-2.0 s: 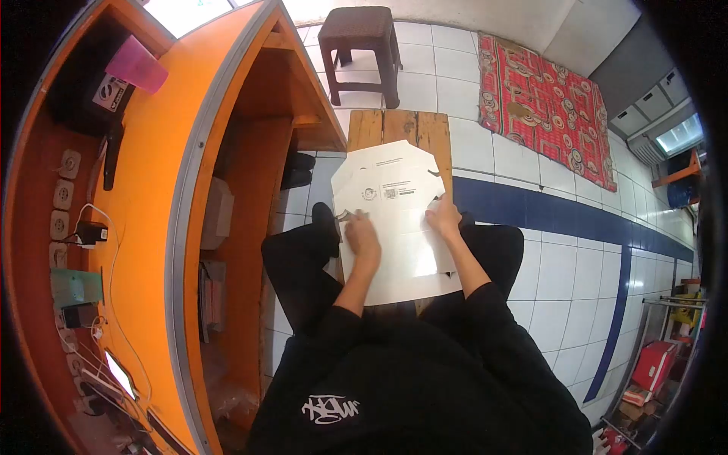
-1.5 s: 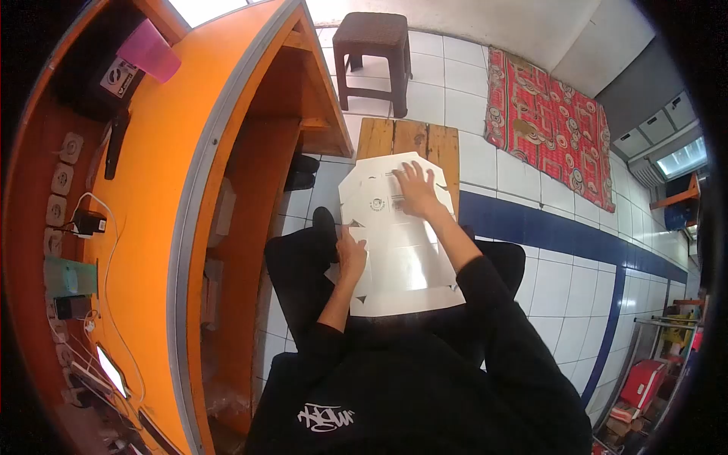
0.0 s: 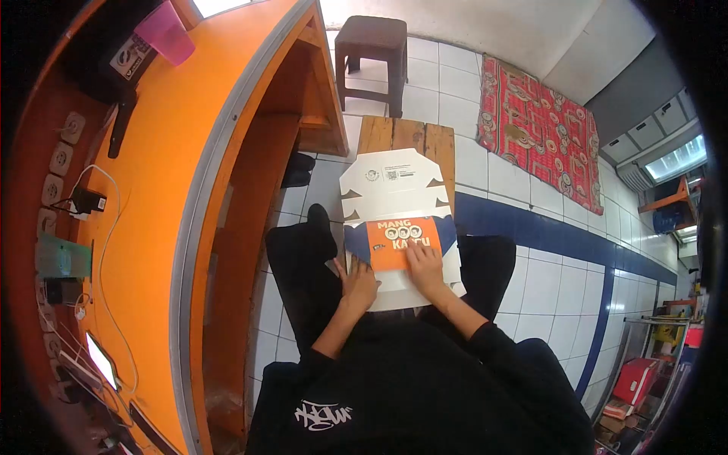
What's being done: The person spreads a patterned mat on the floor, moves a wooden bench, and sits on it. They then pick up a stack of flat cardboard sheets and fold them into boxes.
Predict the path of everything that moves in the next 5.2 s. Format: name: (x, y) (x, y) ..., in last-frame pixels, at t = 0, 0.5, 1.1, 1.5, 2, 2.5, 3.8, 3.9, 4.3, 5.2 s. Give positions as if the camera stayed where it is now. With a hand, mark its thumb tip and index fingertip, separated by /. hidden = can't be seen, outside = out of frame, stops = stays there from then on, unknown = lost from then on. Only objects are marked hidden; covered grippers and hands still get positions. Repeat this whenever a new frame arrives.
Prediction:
stack of flat cardboard box sheets: (399, 230) (393, 216) (394, 214) (402, 216) (395, 218) (400, 209) (429, 220) stops
blue and orange cardboard box: hidden hidden hidden hidden hidden hidden (393, 210) (388, 212) (384, 216) (377, 240)
left hand: (378, 279)/(369, 260) (400, 260)/(387, 221) (395, 271)/(394, 247) (386, 274)/(389, 257) (380, 277)/(379, 279) (380, 270)/(382, 268) (411, 230)/(408, 227) (403, 223)/(404, 220) (381, 214)/(387, 210) (403, 254)/(397, 240)
right hand: (412, 252)/(411, 242) (408, 200)/(405, 191) (413, 271)/(407, 257) (421, 279)/(417, 265) (382, 210)/(394, 187) (387, 211)/(397, 188) (423, 267)/(425, 253) (435, 272)/(439, 247) (422, 276)/(432, 246) (412, 273)/(424, 249)

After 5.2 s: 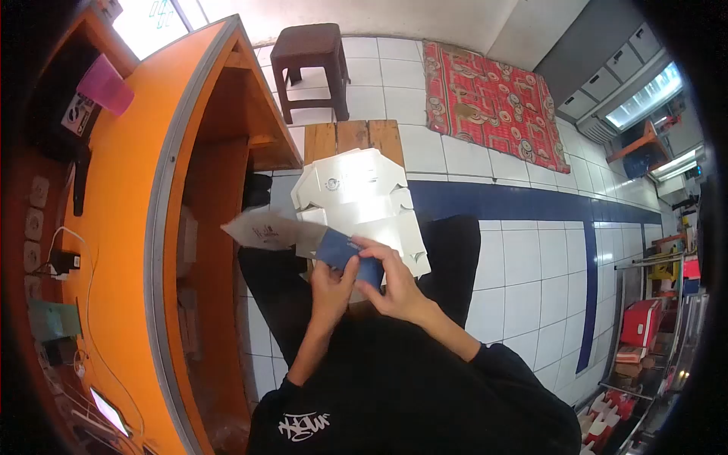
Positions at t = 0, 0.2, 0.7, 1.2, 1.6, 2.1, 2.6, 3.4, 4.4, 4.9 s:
blue and orange cardboard box: (324, 248) (370, 279) (365, 308) (364, 276) (375, 249) (366, 315) (366, 322) (317, 260) (316, 251) (350, 239)
left hand: (354, 256)/(347, 244) (374, 313)/(374, 297) (383, 331)/(387, 325) (356, 286)/(350, 259) (372, 314)/(367, 300) (374, 297)/(378, 303) (383, 301)/(377, 291) (301, 243)/(286, 227) (364, 276)/(353, 252) (324, 263)/(309, 243)
right hand: (365, 273)/(370, 248) (379, 273)/(369, 251) (375, 308)/(373, 295) (372, 313)/(374, 273) (444, 208)/(445, 195) (393, 285)/(394, 278) (387, 304)/(372, 290) (364, 296)/(363, 278) (374, 271)/(366, 237) (397, 254)/(396, 222)

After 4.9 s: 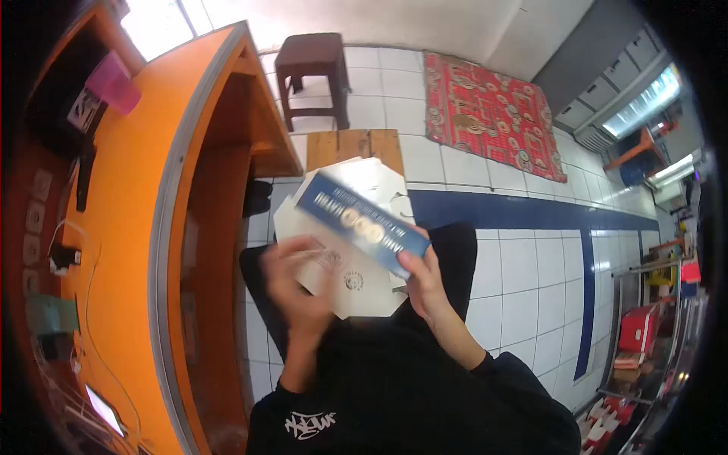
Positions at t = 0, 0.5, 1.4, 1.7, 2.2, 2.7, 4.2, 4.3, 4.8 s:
blue and orange cardboard box: (356, 239) (373, 254) (492, 81) stops
blue and orange cardboard box: hidden hidden (359, 227) (346, 219) (309, 229) (311, 235) (362, 302) (360, 291) (382, 259)
left hand: (330, 263)/(316, 243) (322, 223)/(304, 203) (342, 249)/(332, 229) (362, 250)/(359, 240) (322, 246)/(317, 230) (317, 252)/(319, 233) (360, 313)/(353, 288) (357, 307)/(351, 279) (380, 322)/(380, 309)
right hand: (399, 255)/(398, 225) (425, 223)/(418, 213) (407, 243)/(412, 233) (375, 267)/(376, 258) (357, 294)/(350, 271) (357, 288)/(350, 263) (369, 347)/(356, 300) (367, 341)/(357, 294) (442, 222)/(457, 202)

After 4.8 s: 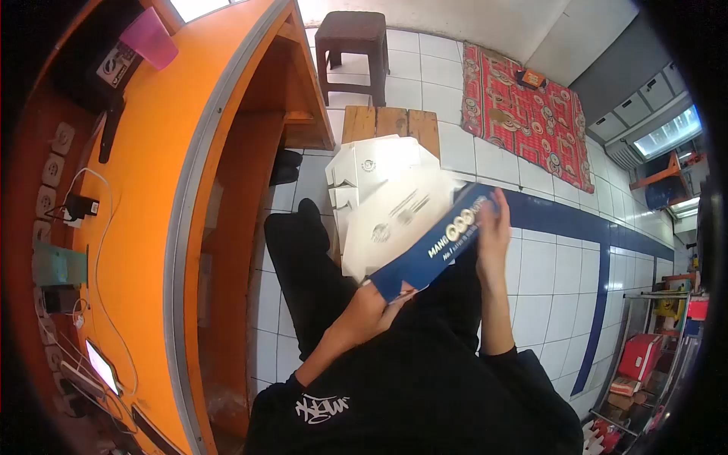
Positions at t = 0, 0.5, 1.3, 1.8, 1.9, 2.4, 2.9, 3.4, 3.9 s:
blue and orange cardboard box: (417, 233) (405, 310) (408, 238) (387, 228) (391, 218) (378, 233) (368, 233) (413, 245) (529, 48)
left hand: (408, 299)/(409, 285) (401, 299)/(402, 306) (373, 231)/(382, 226) (360, 231)/(356, 211) (372, 241)/(363, 219) (386, 261)/(374, 230) (402, 257)/(401, 246) (340, 213)/(329, 192) (358, 207)/(330, 182)
right hand: (481, 204)/(496, 187) (431, 302)/(432, 289) (404, 283)/(415, 253) (402, 283)/(408, 266) (403, 273)/(407, 254) (402, 260)/(418, 222) (407, 259)/(414, 224) (424, 260)/(425, 227) (513, 133)/(518, 139)

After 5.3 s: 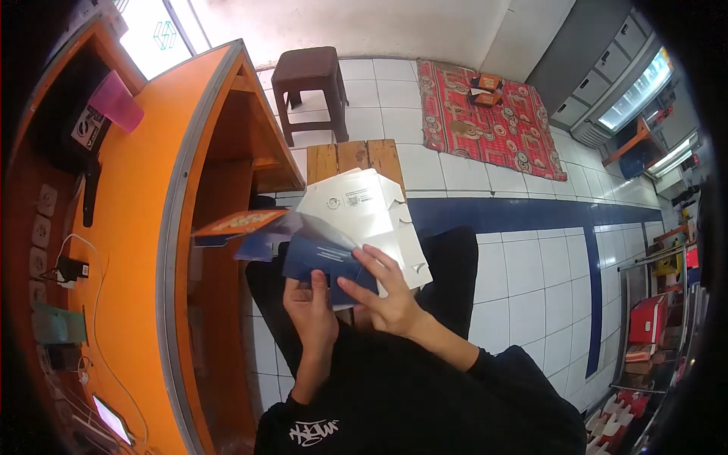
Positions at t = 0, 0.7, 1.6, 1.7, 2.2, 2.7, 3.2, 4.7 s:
blue and orange cardboard box: (307, 250) (324, 262) (376, 320) (376, 311) (385, 257) (371, 303) (381, 328) (312, 262)
left hand: (312, 265)/(313, 253) (342, 282)/(332, 263) (386, 344)/(390, 328) (377, 332)/(376, 312) (343, 317)/(346, 273) (379, 327)/(378, 315) (374, 336)/(383, 339) (325, 287)/(306, 271)
right hand: (356, 302)/(341, 281) (360, 299)/(356, 267) (391, 328)/(381, 313) (383, 328)/(370, 304) (421, 261)/(431, 233) (385, 296)/(383, 278) (377, 333)/(378, 322) (358, 303)/(350, 287)

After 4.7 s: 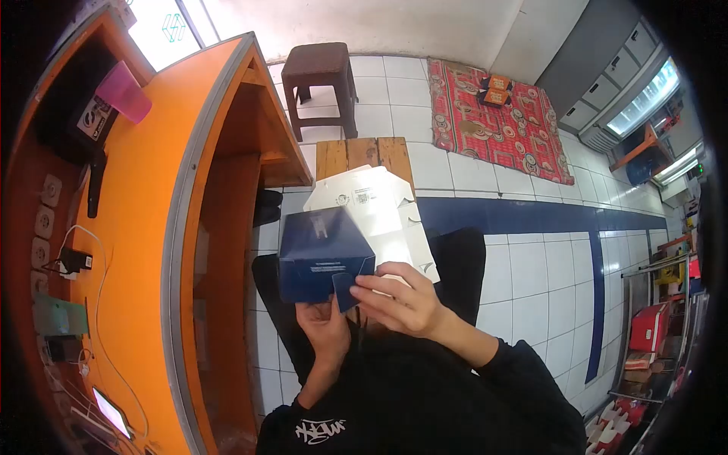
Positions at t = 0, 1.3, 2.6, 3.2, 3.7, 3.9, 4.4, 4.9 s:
blue and orange cardboard box: (326, 259) (324, 281) (476, 93) stops
blue and orange cardboard box: hidden hidden (365, 235) (365, 226) (326, 267) (329, 241) (325, 261) (330, 264)
left hand: (335, 285)/(316, 268) (389, 295)/(380, 281) (319, 279)/(305, 250) (359, 271)/(349, 261) (306, 257)/(310, 251) (317, 265)/(322, 253) (319, 277)/(327, 261) (333, 284)/(338, 267)
right hand: (369, 301)/(363, 285) (386, 294)/(380, 260) (398, 255)/(429, 227) (394, 258)/(394, 250) (359, 344)/(339, 304) (354, 332)/(340, 304) (366, 332)/(354, 304) (361, 316)/(354, 292)

